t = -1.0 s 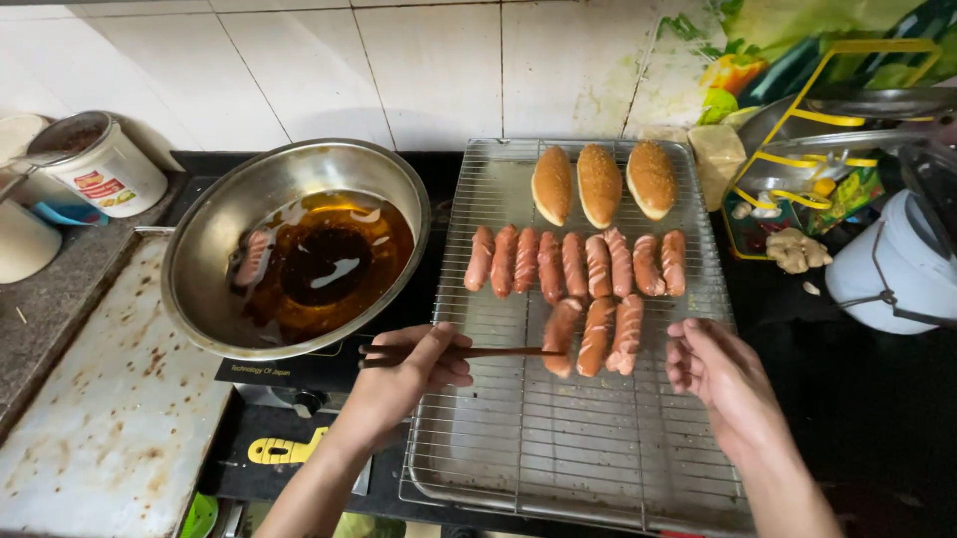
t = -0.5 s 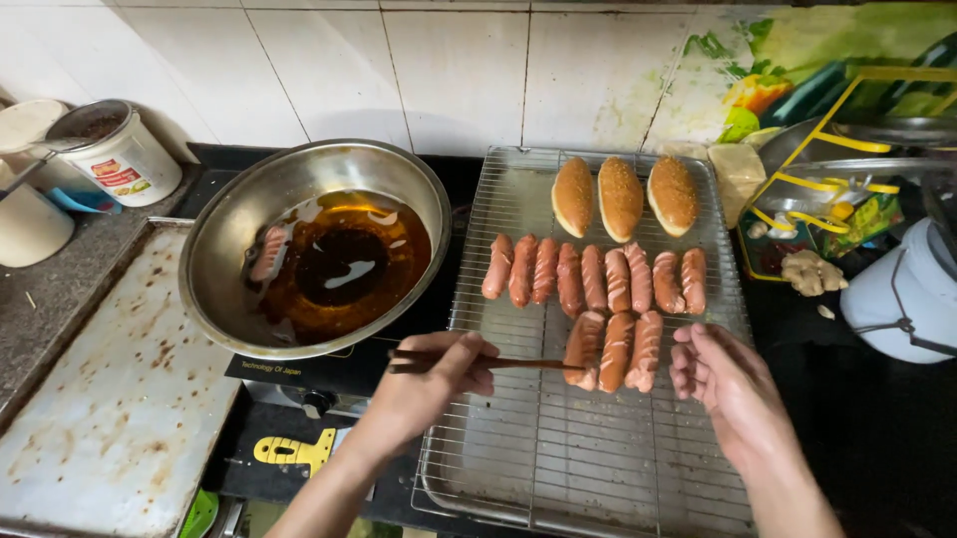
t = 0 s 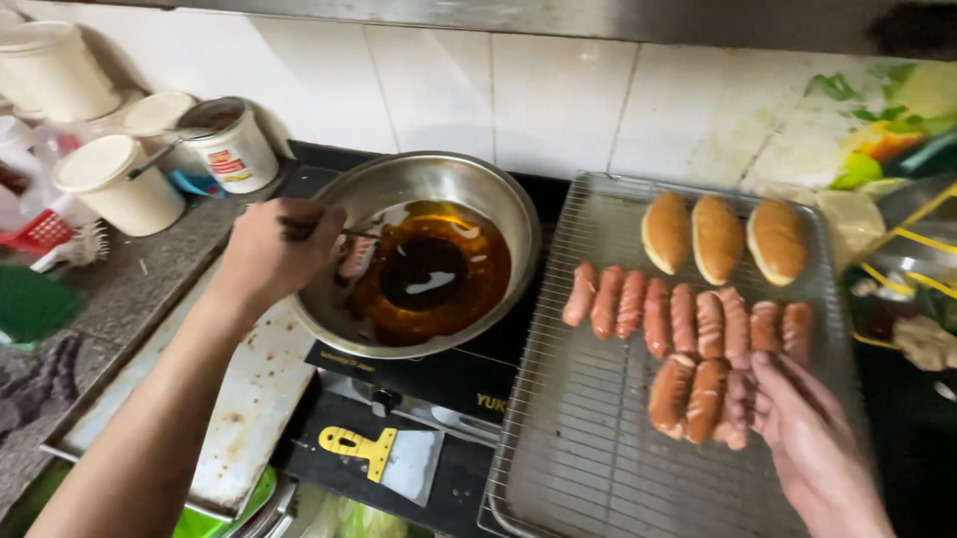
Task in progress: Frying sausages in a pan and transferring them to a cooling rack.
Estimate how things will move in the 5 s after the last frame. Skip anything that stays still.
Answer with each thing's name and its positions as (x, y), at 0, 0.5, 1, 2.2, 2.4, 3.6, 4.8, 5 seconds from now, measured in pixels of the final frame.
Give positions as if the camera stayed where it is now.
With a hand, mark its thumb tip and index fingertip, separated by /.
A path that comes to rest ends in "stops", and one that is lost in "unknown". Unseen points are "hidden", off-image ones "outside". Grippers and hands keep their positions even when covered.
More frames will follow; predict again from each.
brown wooden chopsticks: (329, 230) (342, 216) (363, 203) (368, 205) (364, 202) (338, 201) (292, 250) (281, 270)
small scored sausage: (359, 254) (359, 254) (365, 229) (373, 229) (370, 225) (366, 176) (335, 209) (326, 226)
left hand: (333, 219)/(325, 238) (342, 200)/(327, 218) (367, 195)/(346, 214) (368, 188)/(347, 206) (371, 194)/(353, 207) (338, 201)/(342, 203) (283, 245)/(289, 262) (274, 264)/(283, 275)
right hand: (761, 360)/(729, 363) (743, 366)/(716, 370) (736, 374)/(712, 378) (715, 388)/(693, 395) (711, 388)/(689, 390) (701, 388)/(678, 393) (688, 385)/(665, 391) (679, 382)/(658, 393)

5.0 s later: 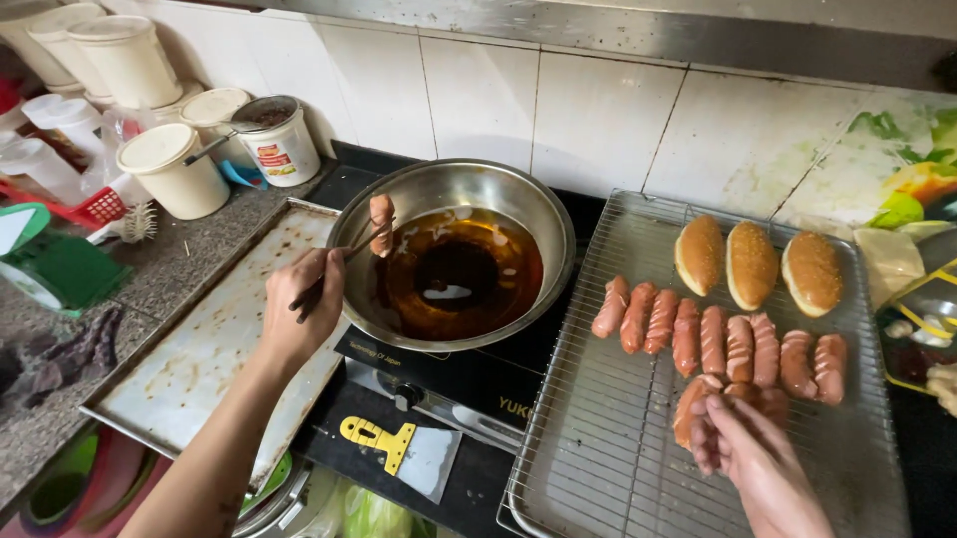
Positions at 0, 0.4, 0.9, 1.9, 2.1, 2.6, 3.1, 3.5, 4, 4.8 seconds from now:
brown wooden chopsticks: (341, 263) (339, 269) (342, 266) (333, 279) (332, 277) (327, 288) (333, 290) (494, 366) (630, 388) (402, 355)
small scored sausage: (381, 226) (378, 233) (385, 231) (384, 239) (377, 239) (363, 242) (384, 235) (593, 266) (669, 400) (666, 402)
left hand: (336, 257)/(341, 268) (335, 266)/(336, 280) (330, 266)/(339, 275) (326, 272)/(335, 286) (320, 273)/(332, 282) (321, 283)/(331, 288) (325, 286)/(338, 292) (486, 366)/(509, 362) (625, 372)/(633, 385) (396, 366)/(405, 341)
right hand: (715, 406)/(692, 416) (718, 409)/(696, 420) (717, 409)/(695, 421) (711, 409)/(688, 422) (713, 411)/(690, 423) (708, 410)/(690, 423) (714, 410)/(693, 426) (853, 419)/(831, 417) outside/(940, 488) (855, 443)/(829, 436)

